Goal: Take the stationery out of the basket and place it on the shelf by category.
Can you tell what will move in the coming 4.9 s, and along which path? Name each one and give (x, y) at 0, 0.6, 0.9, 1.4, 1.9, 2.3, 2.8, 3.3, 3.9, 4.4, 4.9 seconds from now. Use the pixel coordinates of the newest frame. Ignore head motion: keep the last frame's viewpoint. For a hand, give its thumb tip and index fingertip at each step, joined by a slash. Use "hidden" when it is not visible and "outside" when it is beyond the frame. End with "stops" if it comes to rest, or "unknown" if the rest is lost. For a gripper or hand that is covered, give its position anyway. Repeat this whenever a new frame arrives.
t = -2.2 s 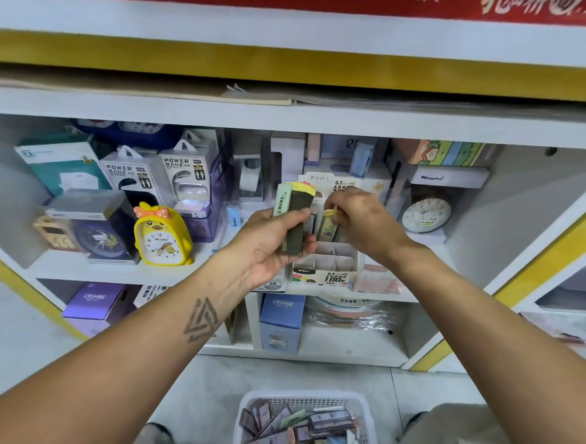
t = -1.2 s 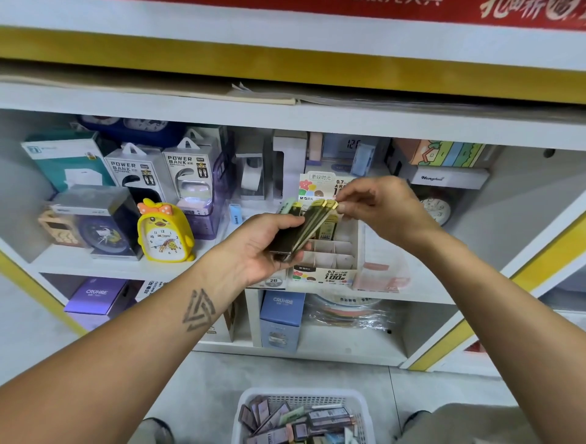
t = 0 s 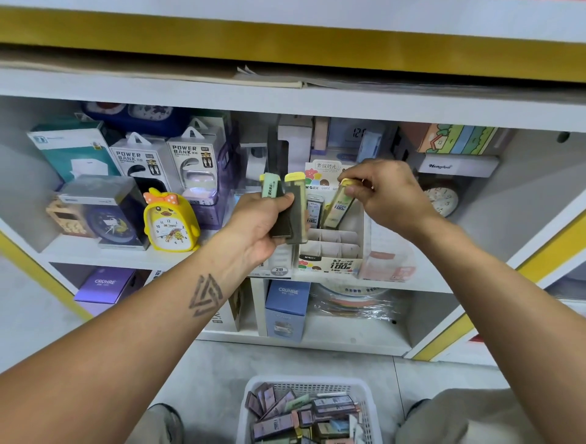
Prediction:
bunch of yellow-capped lead cases: (292, 211) (297, 216) (299, 224) (283, 211) hidden hidden hidden hidden hidden hidden hidden
yellow-capped lead case: hidden (309, 211) (314, 218) (339, 207) (331, 213) hidden hidden hidden hidden hidden hidden
yellow-capped lead case: hidden hidden hidden hidden (301, 217) (312, 208) (338, 208) (330, 207) hidden hidden (325, 217)
small mint green lead case: (270, 187) (280, 191) (291, 195) (271, 184) (291, 192) (285, 185) (290, 195) (278, 201) (270, 191) (262, 225) (244, 239)
left hand: (295, 201)/(296, 198) (304, 206)/(305, 205) (311, 210)/(317, 212) (294, 202)/(296, 199) (306, 207)/(313, 207) (298, 198)/(308, 201) (291, 191)/(311, 202) (279, 197)/(291, 199) (275, 198)/(272, 193) (219, 234)/(230, 223) (205, 242)/(222, 230)
right hand: (351, 185)/(344, 180) (348, 198)/(340, 195) (324, 209)/(311, 189) (348, 189)/(346, 180) (342, 197)/(328, 187) (337, 185)/(332, 175) (342, 190)/(344, 185) (334, 187)/(338, 186) (283, 202)/(281, 192) (274, 214)/(267, 207) (251, 231)/(247, 230)

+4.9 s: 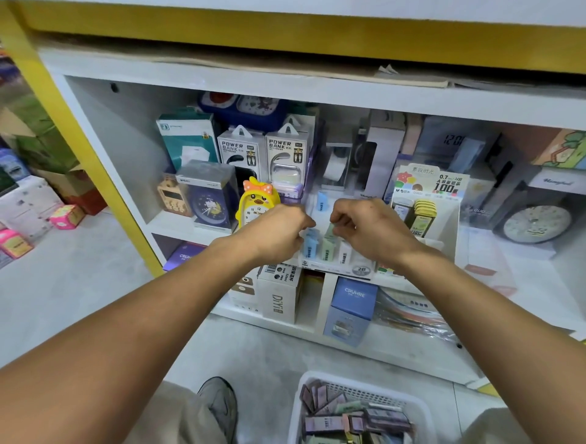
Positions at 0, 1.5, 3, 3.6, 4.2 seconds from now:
bunch of assorted lead cases: hidden hidden outside (334, 439) (375, 417)
left hand: (296, 233)/(309, 223) outside/(327, 427) outside outside/(335, 441) (364, 424)/(366, 402)
right hand: (339, 228)/(336, 226) outside/(401, 426) outside/(378, 430) outside/(362, 430) outside/(398, 438)

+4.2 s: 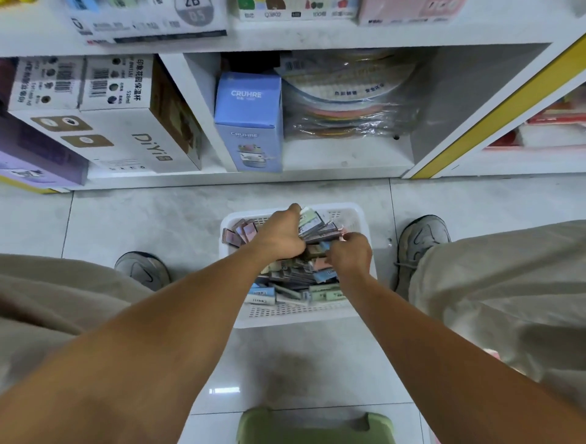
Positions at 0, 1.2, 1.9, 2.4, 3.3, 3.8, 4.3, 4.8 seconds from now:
bunch of assorted lead cases: (307, 233) (283, 224) outside outside outside outside outside outside
pink lead case: hidden (313, 227) outside outside hidden hidden hidden hidden
left hand: (297, 243)/(296, 223) (291, 240)/(293, 221) outside outside outside outside outside outside
right hand: (338, 248)/(332, 244) (300, 231)/(305, 230) outside outside outside unknown

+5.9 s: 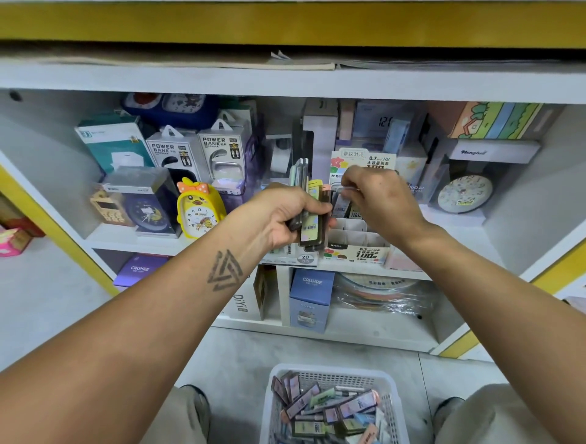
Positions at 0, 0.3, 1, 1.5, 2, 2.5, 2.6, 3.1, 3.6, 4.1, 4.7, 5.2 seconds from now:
bunch of assorted lead cases: (305, 203) (313, 203) (321, 198) (326, 206) (325, 204) (303, 189) (301, 191) (309, 194) (321, 200) (300, 188) (256, 182) (242, 194)
pink lead case: (325, 215) (332, 222) (382, 201) (386, 189) (378, 204) stops
yellow-capped lead case: (311, 214) (319, 216) (333, 215) (338, 221) (337, 222) (371, 189) (377, 184) (365, 204) (355, 209) stops
small white lead case: hidden hidden hidden hidden hidden hidden hidden hidden (339, 207) (340, 205) (312, 220) (290, 231)
left hand: (328, 217)/(329, 210) (337, 219)/(345, 211) (346, 217)/(348, 214) (352, 224)/(352, 216) (355, 226)/(355, 219) (327, 214)/(332, 203) (323, 209)/(325, 202) (335, 202)/(331, 204) (336, 221)/(343, 213) (324, 207)/(322, 199) (289, 180)/(280, 184) (266, 182)/(259, 196)
right hand: (348, 191)/(351, 190) (339, 182)/(337, 184) (401, 188)/(395, 172) (391, 168)/(401, 170) (375, 181)/(371, 184) (388, 168)/(391, 160) (388, 166)/(391, 156) (370, 186)/(368, 177) (365, 182)/(359, 187) (353, 206)/(354, 200) (321, 199)/(316, 199) (297, 216)/(292, 215)

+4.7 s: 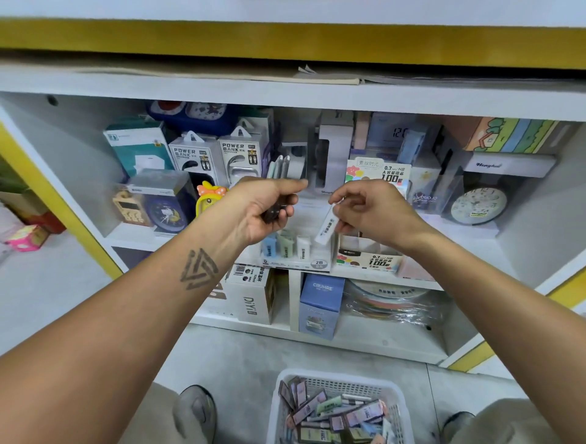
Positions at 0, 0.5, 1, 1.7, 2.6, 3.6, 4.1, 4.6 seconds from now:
bunch of assorted lead cases: (276, 188) (261, 199) (263, 205) (314, 200) hidden hidden hidden hidden
small white lead case: (327, 226) (305, 237) (306, 242) stops
white-capped pale blue lead case: hidden hidden hidden (341, 209) (356, 206) hidden hidden hidden
white-capped pale blue lead case: hidden hidden hidden hidden (315, 211) (359, 207) (351, 217) hidden
small mint green lead case: hidden hidden hidden (312, 186) (304, 188) (317, 204) (324, 212) (322, 190)
left hand: (307, 187)/(298, 191) (285, 188)/(278, 201) (291, 203)/(282, 209) (351, 210)/(341, 205) (317, 208)/(323, 206) (326, 195)/(329, 208) (326, 207)/(330, 205) (322, 194)/(328, 184)
right hand: (337, 207)/(332, 205) (313, 222)/(307, 221) (315, 225)/(301, 229) (367, 185)/(362, 182) (365, 187)/(363, 186) (372, 190)/(369, 182) (360, 196)/(352, 196) (339, 193)/(329, 203)

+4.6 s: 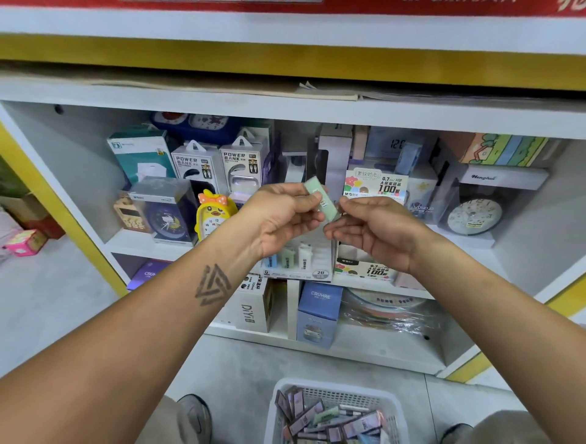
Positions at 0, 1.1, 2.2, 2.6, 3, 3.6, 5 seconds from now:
small mint green lead case: (321, 200) (292, 242) (286, 235) hidden hidden hidden hidden
left hand: (321, 204)/(327, 195) (238, 267)/(271, 240) (307, 434)/(305, 425) outside/(325, 442) outside/(346, 434) outside/(349, 438) outside
right hand: (338, 204)/(328, 213) (292, 232)/(287, 229) outside/(356, 424) outside outside/(375, 442) outside (352, 413)/(342, 414)

